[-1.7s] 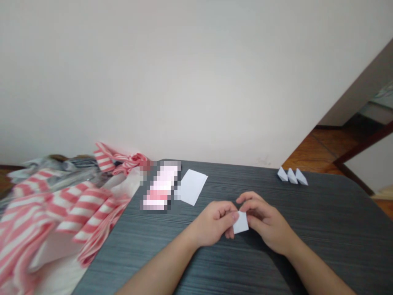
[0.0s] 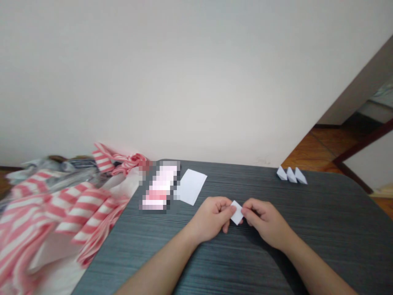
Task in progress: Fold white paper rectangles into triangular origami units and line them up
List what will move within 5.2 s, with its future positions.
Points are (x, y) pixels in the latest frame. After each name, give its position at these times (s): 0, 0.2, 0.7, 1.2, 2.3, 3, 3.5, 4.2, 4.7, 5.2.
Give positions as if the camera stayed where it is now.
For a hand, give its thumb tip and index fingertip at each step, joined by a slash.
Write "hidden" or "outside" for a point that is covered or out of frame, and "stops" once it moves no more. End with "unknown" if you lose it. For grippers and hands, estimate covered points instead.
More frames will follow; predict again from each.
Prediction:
right hand: (241, 211)/(243, 221) (246, 208)/(239, 210) (241, 215)/(237, 217) (242, 212)/(241, 217) (242, 208)/(244, 219) (243, 208)/(246, 221) (242, 212)/(244, 222) (240, 212)/(246, 224) (239, 213)/(244, 226) (239, 214)/(243, 227)

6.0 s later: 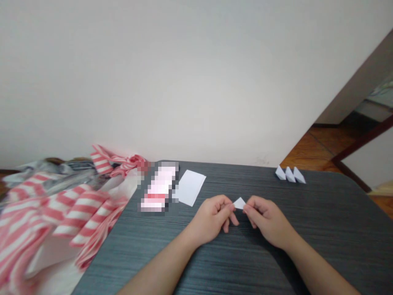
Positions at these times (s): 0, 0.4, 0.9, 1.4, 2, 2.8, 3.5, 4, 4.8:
white folded origami paper: (239, 204) (239, 204) (239, 204) (237, 205) (236, 213) (236, 215) (238, 215) (237, 213) (236, 212)
left hand: (236, 205)/(234, 213) (236, 205)/(233, 213) (235, 206)/(233, 213) (235, 206)/(233, 215) (237, 208)/(235, 217) (238, 211)/(236, 215) (238, 211)/(238, 216) (241, 217)/(239, 214) (238, 215)/(235, 214)
right hand: (244, 207)/(249, 219) (243, 207)/(250, 219) (243, 208)/(250, 220) (242, 208)/(246, 219) (240, 214)/(245, 225) (242, 210)/(248, 222) (239, 211)/(238, 211) (239, 212)/(235, 212) (237, 218)/(235, 212)

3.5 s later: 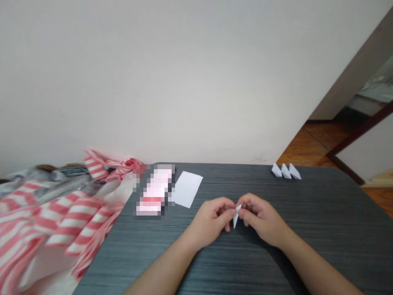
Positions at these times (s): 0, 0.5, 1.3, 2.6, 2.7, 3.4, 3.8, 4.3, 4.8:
white folded origami paper: (236, 215) (236, 213) (235, 212) stops
left hand: (237, 210)/(237, 216) (240, 216)/(238, 214) (237, 214)/(234, 214) (236, 209)/(234, 200) (238, 209)/(234, 201) (239, 212)/(235, 206) (239, 214)/(237, 210) (236, 213)/(235, 224) (238, 211)/(237, 221)
right hand: (237, 210)/(237, 211) (237, 211)/(234, 212) (236, 217)/(234, 212) (241, 209)/(235, 211) (239, 211)/(236, 213) (237, 209)/(239, 215) (239, 208)/(243, 218) stops

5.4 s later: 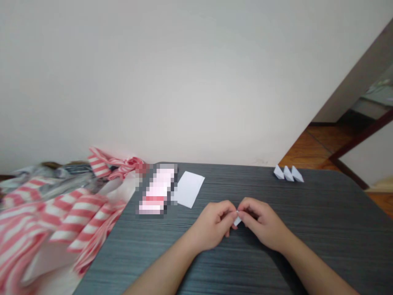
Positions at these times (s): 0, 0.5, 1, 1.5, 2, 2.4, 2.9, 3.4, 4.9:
white folded origami paper: (237, 219) (238, 213) (236, 208) (237, 208) (236, 217) (236, 219) (236, 215) (236, 207) (239, 209)
left hand: (238, 213)/(237, 226) (239, 216)/(237, 231) (239, 213)/(237, 225) (239, 214)/(236, 225) (237, 211)/(236, 222) (237, 212)/(235, 223) (234, 205)/(235, 213) (229, 198)/(229, 204) (234, 207)/(239, 211)
right hand: (239, 213)/(241, 220) (241, 208)/(243, 216) (240, 210)/(245, 222) (240, 209)/(246, 221) (238, 213)/(239, 222) (239, 214)/(241, 223) (242, 211)/(245, 221) (246, 208)/(247, 214) (246, 208)/(246, 217)

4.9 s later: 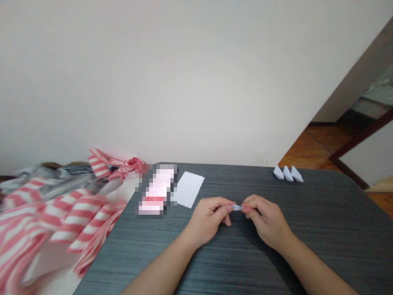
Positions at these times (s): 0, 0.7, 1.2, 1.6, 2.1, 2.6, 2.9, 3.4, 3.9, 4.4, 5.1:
left hand: (233, 206)/(237, 210) (233, 206)/(236, 214) (235, 209)/(235, 217) (236, 210)/(236, 213) (236, 214)/(234, 220) (238, 215)/(237, 218) (236, 214)/(236, 221) (238, 216)/(238, 224) (235, 209)/(236, 219) (233, 206)/(233, 217) (234, 210)/(235, 218)
right hand: (245, 207)/(244, 215) (238, 209)/(238, 217) (238, 210)/(240, 219) (237, 212)/(238, 220) (237, 213)/(240, 224) (239, 212)/(240, 221) (238, 213)/(241, 222) (240, 212)/(240, 221) stops

